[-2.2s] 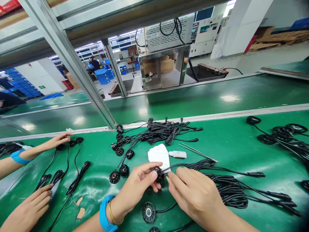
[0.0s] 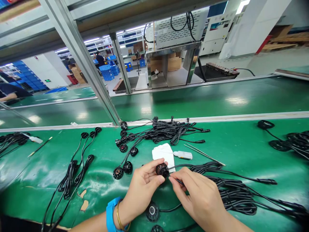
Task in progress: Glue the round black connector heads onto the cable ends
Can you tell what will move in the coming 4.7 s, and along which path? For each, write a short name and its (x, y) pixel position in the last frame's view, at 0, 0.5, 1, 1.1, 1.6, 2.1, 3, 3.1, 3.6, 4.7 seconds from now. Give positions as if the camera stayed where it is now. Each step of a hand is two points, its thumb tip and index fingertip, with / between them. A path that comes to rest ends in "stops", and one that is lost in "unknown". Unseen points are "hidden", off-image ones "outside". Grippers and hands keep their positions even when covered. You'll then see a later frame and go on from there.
round black connector head with cable: (162, 170) (164, 171) (161, 170) (160, 171) (161, 173) (165, 184) (153, 165) (154, 166) stops
small white glue bottle: (184, 155) (184, 155) (184, 155) (184, 155) (184, 155) (184, 154) (187, 152) (188, 151) (197, 149) (197, 172)
left hand: (167, 177)/(166, 160) (167, 175)/(166, 162) (166, 178)/(161, 164) (166, 179)/(159, 165) (168, 184)/(163, 166) (174, 198)/(169, 179) (160, 171)/(154, 162) stops
right hand: (174, 178)/(173, 181) (176, 176)/(175, 180) (175, 178)/(173, 180) (174, 179)/(172, 182) (173, 182)/(171, 186) (182, 156)/(180, 153) (182, 154)/(182, 149) (184, 153)/(184, 148) (191, 147)/(189, 146) (189, 171)/(189, 167)

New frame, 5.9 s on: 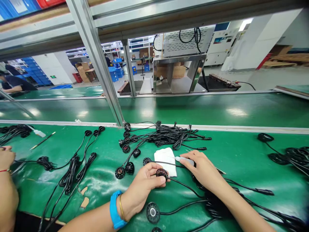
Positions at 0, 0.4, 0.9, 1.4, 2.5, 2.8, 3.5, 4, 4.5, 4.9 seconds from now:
round black connector head with cable: (162, 174) (162, 174) (162, 174) (162, 176) (160, 171) (159, 176) (159, 177) (160, 180) stops
long metal tweezers: (220, 171) (220, 171) (220, 171) (220, 171) (220, 171) (203, 159) (183, 181) (179, 182) (191, 182) (180, 188)
left hand: (168, 179)/(163, 170) (169, 182)/(163, 170) (169, 180)/(164, 169) (168, 186)/(165, 173) (166, 175)/(163, 165) (165, 184)/(165, 173) (166, 184)/(167, 176) (166, 190)/(168, 183) (167, 189)/(169, 182) (169, 186)/(168, 184)
right hand: (181, 159)/(181, 157) (174, 184)/(171, 181) (175, 182)/(173, 183) (174, 184)/(173, 186) (188, 162)/(187, 162) (202, 154)/(206, 163) (180, 181)/(177, 180) (177, 183)/(172, 182) (178, 180)/(177, 182) (170, 184)/(167, 186)

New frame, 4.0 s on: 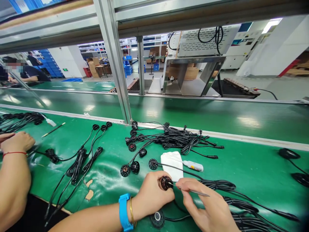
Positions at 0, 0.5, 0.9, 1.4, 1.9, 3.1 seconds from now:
round black connector head with cable: (166, 183) (166, 182) (166, 183) (168, 184) (168, 182) (172, 175)
long metal tweezers: (190, 189) (204, 191) (190, 196) (214, 190) (226, 172) (223, 166)
left hand: (172, 195)/(175, 188) (174, 194)/(176, 187) (176, 191)/(175, 189) (174, 194)/(176, 186) (172, 190)/(174, 181) (181, 187)/(177, 169)
right hand: (187, 190)/(182, 188) (188, 187)/(188, 190) (179, 189)/(175, 191) (194, 185)/(194, 186) (205, 170)/(201, 167) (182, 187)/(184, 194)

